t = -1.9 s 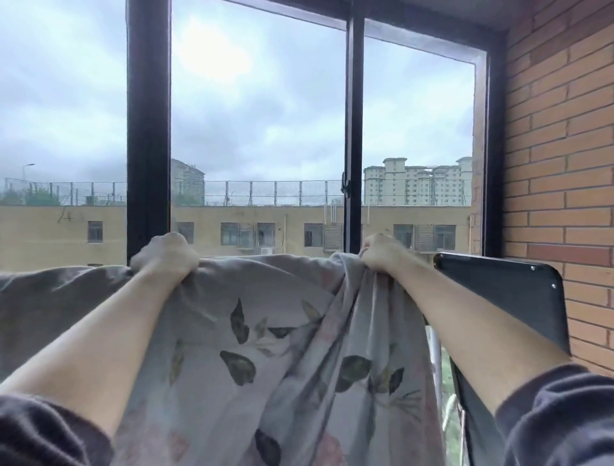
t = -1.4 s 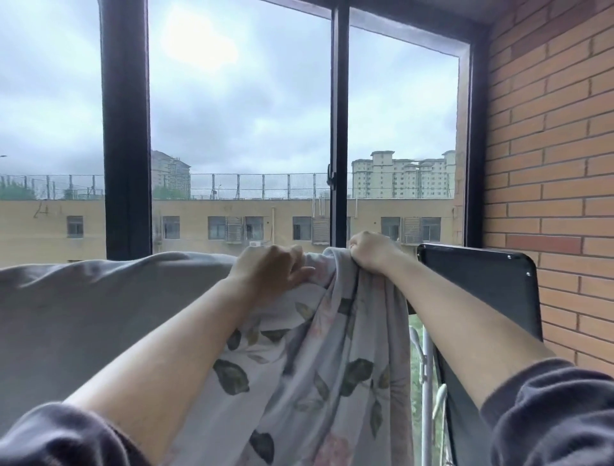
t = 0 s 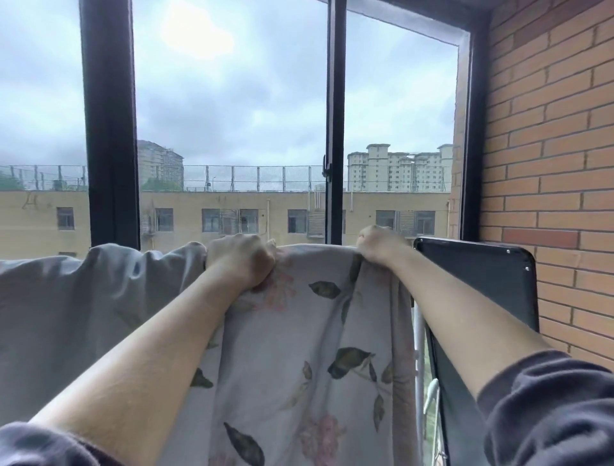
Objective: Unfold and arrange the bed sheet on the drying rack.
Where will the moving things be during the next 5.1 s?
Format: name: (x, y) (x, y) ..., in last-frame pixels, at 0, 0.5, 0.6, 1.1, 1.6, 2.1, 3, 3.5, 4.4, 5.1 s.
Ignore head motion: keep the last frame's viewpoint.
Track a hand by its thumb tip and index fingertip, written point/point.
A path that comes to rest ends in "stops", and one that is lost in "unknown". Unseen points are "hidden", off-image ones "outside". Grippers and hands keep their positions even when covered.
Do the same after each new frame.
floral bed sheet: (259, 360) (213, 375) (212, 380) (180, 394) (132, 420) outside outside outside outside (60, 416)
left hand: (273, 236)/(255, 255) (199, 225)/(189, 242) (136, 230)/(125, 251) (101, 242)/(103, 252) outside outside outside outside outside outside
right hand: (363, 242)/(360, 251) (313, 240)/(320, 258) (310, 241)/(316, 258) (148, 247)/(173, 258) (86, 248)/(111, 251) (31, 265)/(48, 269) outside outside (16, 406)/outside (114, 177)/(87, 188)

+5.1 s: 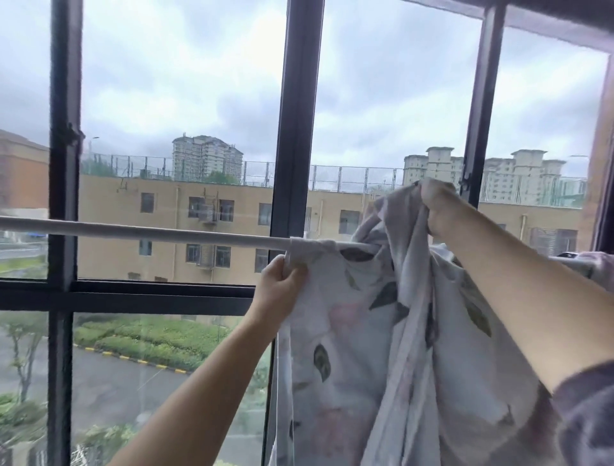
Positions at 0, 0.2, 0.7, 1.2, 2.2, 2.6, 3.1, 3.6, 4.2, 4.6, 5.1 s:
floral bed sheet: (422, 346) (430, 348) (453, 351) (460, 345) (473, 356) (475, 360) (432, 361) (420, 400) (401, 388) (379, 382) (385, 394)
left hand: (302, 267)/(301, 274) (310, 256)/(314, 257) (359, 238)/(353, 240) (392, 237)/(370, 265) (394, 235)/(373, 258) (388, 240)/(368, 255) (312, 224)/(293, 242) (250, 279)/(229, 264) (243, 350)/(240, 349) (219, 399)/(220, 398) (216, 419)/(216, 428)
right hand: (418, 185)/(409, 193) (386, 196)/(394, 204) (427, 201)/(423, 199) (537, 240)/(531, 240) (561, 246)/(549, 246) (420, 240)/(421, 258) (412, 238)/(405, 246) (327, 297)/(319, 276) (253, 396)/(255, 393) (263, 385)/(257, 371) (236, 374)/(227, 356)

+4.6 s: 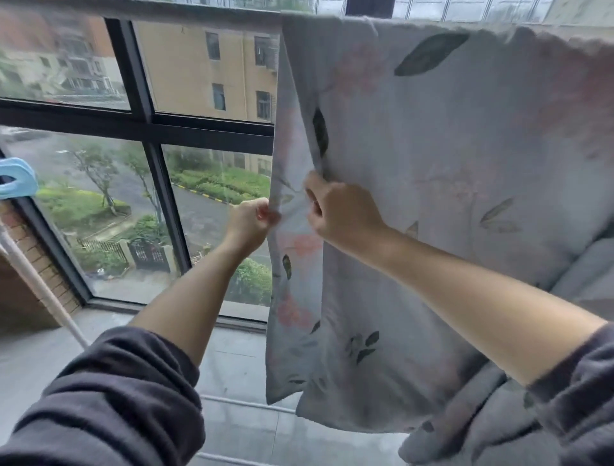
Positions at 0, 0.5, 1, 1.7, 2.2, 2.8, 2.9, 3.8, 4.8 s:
floral bed sheet: (441, 221) (445, 230) (439, 240) (459, 193) (410, 183) (366, 184) (366, 184) (377, 183) (550, 200)
left hand: (278, 217)/(279, 217) (277, 233)/(277, 239) (272, 58)/(270, 65) outside/(217, 25) outside/(205, 28) outside/(200, 26) outside/(202, 26) outside/(153, 2) outside/(593, 47)
right hand: (316, 204)/(310, 192) (289, 190)/(281, 173) (350, 69)/(350, 52) (465, 23)/(472, 39) (343, 22)/(372, 34) (272, 19)/(304, 27) (265, 18)/(299, 27) outside/(364, 34) outside

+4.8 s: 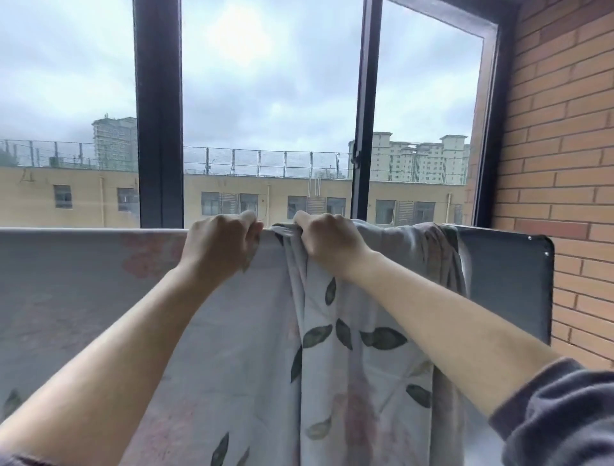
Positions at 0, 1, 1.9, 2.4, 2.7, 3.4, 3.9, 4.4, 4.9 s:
floral bed sheet: (259, 346) (284, 334) (270, 334) (332, 327) (330, 329) (340, 335) (332, 327) (336, 330) (325, 325)
left hand: (258, 221)/(244, 234) (319, 220)/(309, 231) (294, 192)/(292, 194) (353, 218)/(348, 232) (346, 207)/(349, 219) (385, 226)/(381, 229) (305, 186)/(320, 194) (383, 217)/(378, 222) (293, 188)/(311, 184)
right hand: (310, 223)/(305, 225) (352, 213)/(364, 225) (384, 211)/(383, 218) (378, 230)/(384, 236) (394, 215)/(400, 223) (414, 217)/(422, 227) (413, 200)/(413, 211) (407, 214)/(414, 223) (409, 196)/(404, 206)

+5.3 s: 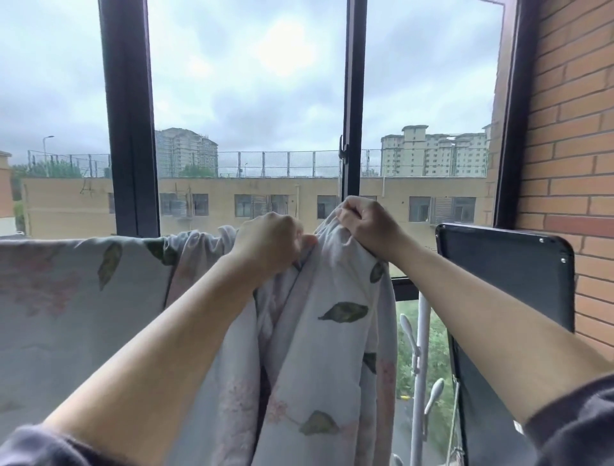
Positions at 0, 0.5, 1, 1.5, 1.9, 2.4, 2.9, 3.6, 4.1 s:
floral bed sheet: (230, 356) (224, 350) (227, 352) (232, 356) (229, 357) (245, 356) (259, 356) (237, 352) (231, 351)
left hand: (315, 227)/(295, 239) (234, 178)/(242, 178) (289, 207)/(287, 205) (277, 202)/(282, 213) (237, 200)/(247, 178) (285, 203)/(291, 207) (357, 224)/(345, 224) (307, 208)/(311, 204) (276, 199)/(268, 214)
right hand: (341, 210)/(342, 223) (367, 190)/(366, 204) (367, 209)/(365, 225) (372, 212)/(367, 220) (372, 218)/(374, 229) (388, 213)/(385, 222) (384, 224)/(384, 231) (354, 219)/(361, 237) (400, 226)/(400, 253)

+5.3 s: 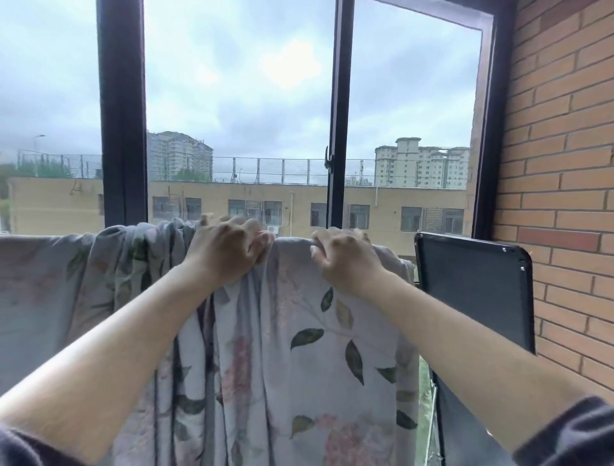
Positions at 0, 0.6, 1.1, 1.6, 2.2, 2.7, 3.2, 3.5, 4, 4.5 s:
floral bed sheet: (221, 351) (148, 364) (6, 372) outside outside outside outside outside outside outside
left hand: (266, 230)/(255, 234) (20, 235)/(21, 248) outside outside outside outside outside outside outside outside
right hand: (316, 244)/(317, 248) (134, 228)/(148, 229) outside/(20, 246) outside/(33, 248) outside outside outside/(34, 248) outside outside outside

